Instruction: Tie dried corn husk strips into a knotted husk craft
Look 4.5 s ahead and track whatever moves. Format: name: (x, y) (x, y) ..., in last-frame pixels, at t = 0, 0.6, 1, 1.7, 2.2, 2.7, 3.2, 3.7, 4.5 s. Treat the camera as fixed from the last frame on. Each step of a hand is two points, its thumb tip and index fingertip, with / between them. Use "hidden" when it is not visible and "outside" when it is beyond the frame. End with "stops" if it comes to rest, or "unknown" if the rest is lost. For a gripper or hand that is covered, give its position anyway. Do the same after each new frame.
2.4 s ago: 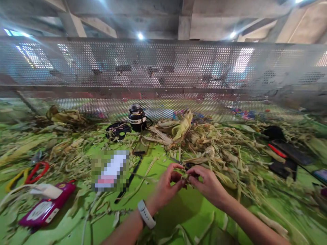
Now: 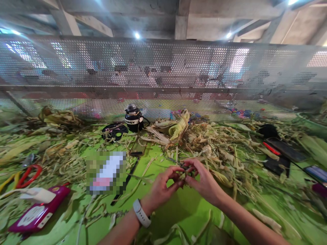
knotted corn husk strips: (183, 175) (182, 178) (183, 177) (184, 179) (183, 180) (184, 181) (184, 188) (180, 171) (181, 177)
left hand: (184, 182)/(185, 172) (186, 183)/(183, 176) (186, 182)/(180, 176) (182, 175)/(182, 174) (181, 175)/(179, 179) (182, 176)/(186, 170) (184, 182)/(186, 184) (175, 169)/(175, 169) (179, 174)/(181, 171)
right hand: (187, 177)/(183, 166) (187, 177)/(183, 175) (186, 171)/(188, 176) (188, 169)/(189, 174) (188, 171)/(189, 174) (189, 170)/(188, 172) (185, 173)/(185, 179) (186, 171)/(185, 170) (185, 176)/(187, 177)

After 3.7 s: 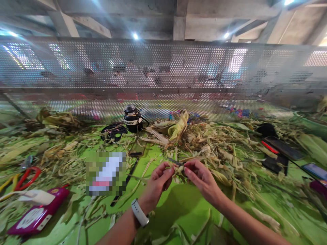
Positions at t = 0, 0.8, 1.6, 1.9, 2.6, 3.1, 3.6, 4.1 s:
knotted corn husk strips: (179, 171) (180, 177) (180, 175) (181, 176) (180, 178) (180, 178) (180, 180) (180, 173)
left hand: (174, 169)/(174, 169) (178, 173)/(180, 171) (180, 174)/(177, 173) (181, 177)/(176, 171) (180, 179)/(176, 177) (177, 172)/(177, 171) (180, 174)/(175, 178) (175, 170)/(171, 176)
right hand: (185, 170)/(184, 170) (184, 175)/(186, 177) (184, 178)/(185, 175) (187, 180)/(187, 172) (184, 177)/(185, 176) (183, 179)/(183, 178) (182, 177)/(185, 180) (186, 172)/(187, 181)

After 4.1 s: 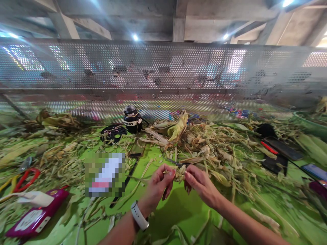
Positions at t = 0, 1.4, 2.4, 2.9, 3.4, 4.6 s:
knotted corn husk strips: (180, 174) (182, 174) (182, 179) (180, 193) (187, 198) (177, 169)
left hand: (175, 171)/(171, 177) (185, 180)/(180, 172) (187, 186)/(181, 184) (191, 203)/(185, 201) (190, 202)/(188, 207) (178, 172)/(182, 167)
right hand: (185, 173)/(186, 182) (184, 171)/(185, 178) (188, 171)/(188, 172) (181, 189)/(188, 196) (180, 180)/(187, 191) (174, 185)/(173, 188)

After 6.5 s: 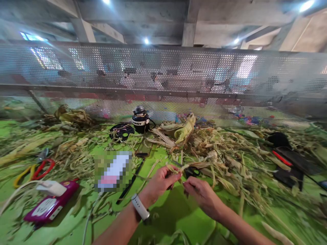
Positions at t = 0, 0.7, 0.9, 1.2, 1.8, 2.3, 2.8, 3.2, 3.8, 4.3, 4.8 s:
knotted corn husk strips: (181, 171) (187, 192) (188, 196) (188, 198) (183, 200) (187, 198) (189, 189) (189, 194) (188, 181) (188, 187) (192, 191)
left hand: (184, 175)/(181, 174) (195, 203)/(188, 191) (194, 202)/(193, 195) (195, 210)/(198, 203) (195, 195)/(192, 192) (197, 196)/(192, 195) (197, 195)/(191, 192) (195, 195)/(189, 195) (193, 190)/(190, 186) (195, 192)/(195, 192) (198, 197)/(197, 205)
right hand: (186, 183)/(188, 193) (184, 189)/(195, 197) (186, 185)/(196, 195) (187, 187)/(196, 198) (186, 182)/(194, 193) (186, 181)/(195, 192) (188, 179)/(196, 192) (188, 184)/(196, 197) (192, 177)/(197, 187) (188, 183)/(182, 182) (189, 177)/(183, 178)

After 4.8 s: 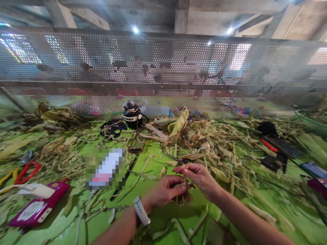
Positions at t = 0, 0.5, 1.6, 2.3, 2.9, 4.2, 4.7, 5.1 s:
knotted corn husk strips: (185, 182) (179, 175) (176, 168) (175, 166) (176, 167) (174, 179) (179, 160) (178, 164)
left hand: (190, 187)/(190, 194) (185, 174)/(181, 180) (177, 164)/(178, 162) (179, 167)/(175, 166) (181, 169)/(178, 167) (171, 169)/(171, 169) (159, 154)/(166, 156) (150, 150)/(153, 152)
right hand: (181, 169)/(176, 170) (181, 169)/(190, 182) (172, 185)/(178, 195) (176, 179)/(183, 188) (177, 179)/(184, 188) (178, 177)/(179, 182) (184, 163)/(182, 172) (187, 164)/(187, 175)

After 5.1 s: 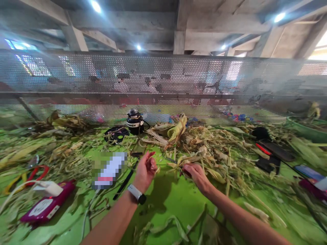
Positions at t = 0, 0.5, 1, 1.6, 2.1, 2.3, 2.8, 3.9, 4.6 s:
knotted corn husk strips: (177, 165) (177, 173) stops
broad dried corn husk leaf: hidden hidden hidden hidden hidden hidden (194, 145) (212, 159) (188, 145)
left hand: (151, 151)/(154, 153) (157, 155)/(159, 157) (157, 153)/(159, 156) (149, 137)/(151, 141) (157, 173)/(155, 166) (158, 178)/(156, 173) (163, 153)/(160, 148) (172, 157)/(171, 154) (187, 149)/(185, 150)
right hand: (184, 163)/(185, 174) (199, 149)/(198, 158) (212, 125)/(214, 131) (216, 123)/(218, 129) (213, 125)/(213, 131) (202, 132)/(202, 138) (198, 146)/(200, 148) (212, 154)/(218, 157) (192, 144)/(194, 149)

